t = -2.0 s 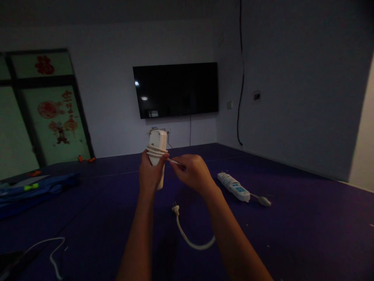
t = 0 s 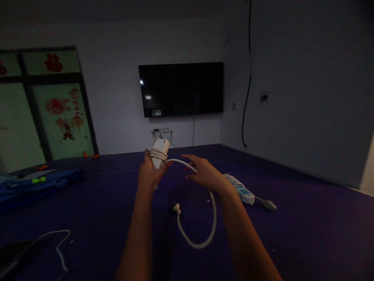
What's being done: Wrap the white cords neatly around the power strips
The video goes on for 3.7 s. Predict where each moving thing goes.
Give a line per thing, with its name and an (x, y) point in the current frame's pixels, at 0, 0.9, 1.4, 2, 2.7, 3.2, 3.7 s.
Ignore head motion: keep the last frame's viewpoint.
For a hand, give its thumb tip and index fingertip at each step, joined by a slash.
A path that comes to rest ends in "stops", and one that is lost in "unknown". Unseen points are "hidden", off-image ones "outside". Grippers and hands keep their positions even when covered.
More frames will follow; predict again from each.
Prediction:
white power strip with cord: (159, 156) (170, 170) (220, 202) (223, 198) (220, 178) (202, 157) (146, 153)
left hand: (171, 161)/(145, 150) (178, 177)/(166, 160) (229, 228)/(224, 195) (230, 230)/(223, 178) (229, 213)/(207, 161) (212, 187)/(189, 149) (140, 145)/(154, 151)
right hand: (188, 178)/(180, 158) (210, 142)/(206, 146) (226, 148)/(221, 147) (211, 152)/(208, 150) (205, 158)/(200, 157) (199, 155)/(197, 160) (185, 154)/(187, 161)

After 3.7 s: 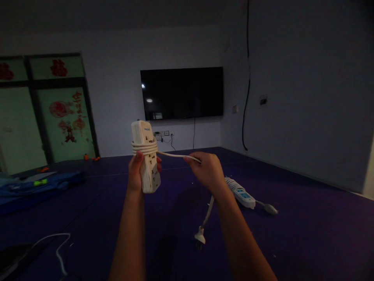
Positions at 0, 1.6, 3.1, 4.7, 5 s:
white power strip with cord: (147, 156) (161, 155) (187, 171) (208, 179) (186, 160)
left hand: (141, 149)/(155, 155) (162, 154)/(154, 150) (198, 189)/(185, 161) (202, 211)/(192, 152) (181, 181)/(185, 152)
right hand: (185, 157)/(187, 164) (182, 182)/(180, 184) (193, 160)/(186, 159) unknown

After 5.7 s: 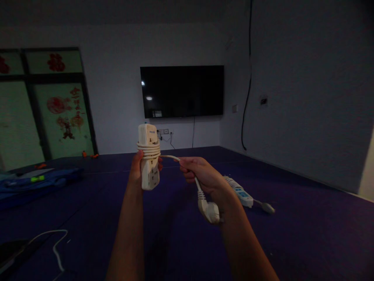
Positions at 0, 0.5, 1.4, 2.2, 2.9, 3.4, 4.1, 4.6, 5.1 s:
white power strip with cord: (149, 156) (158, 156) (172, 150) (179, 143) (160, 143) (180, 169) (188, 179) (202, 226) (193, 172)
left hand: (142, 149)/(158, 154) (161, 153)/(161, 157) (162, 159)/(159, 144) (182, 168)/(168, 145) (162, 160)/(149, 147) (175, 179)/(177, 162) (166, 190)/(178, 175) (172, 232)/(189, 208) (174, 194)/(187, 181)
right hand: (177, 162)/(180, 166) (171, 164)/(175, 168) (166, 163)/(173, 176) (180, 152)/(178, 161) (182, 172)/(173, 170) (184, 162)/(182, 161) (192, 159)/(191, 159) (201, 187)/(192, 191) (200, 156)/(192, 165)

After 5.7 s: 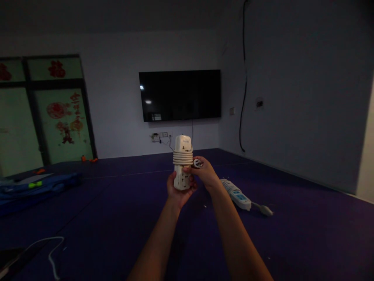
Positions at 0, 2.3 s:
white power strip with cord: (183, 162) (220, 194)
right hand: (184, 169)/(193, 160) (224, 189)/(226, 186)

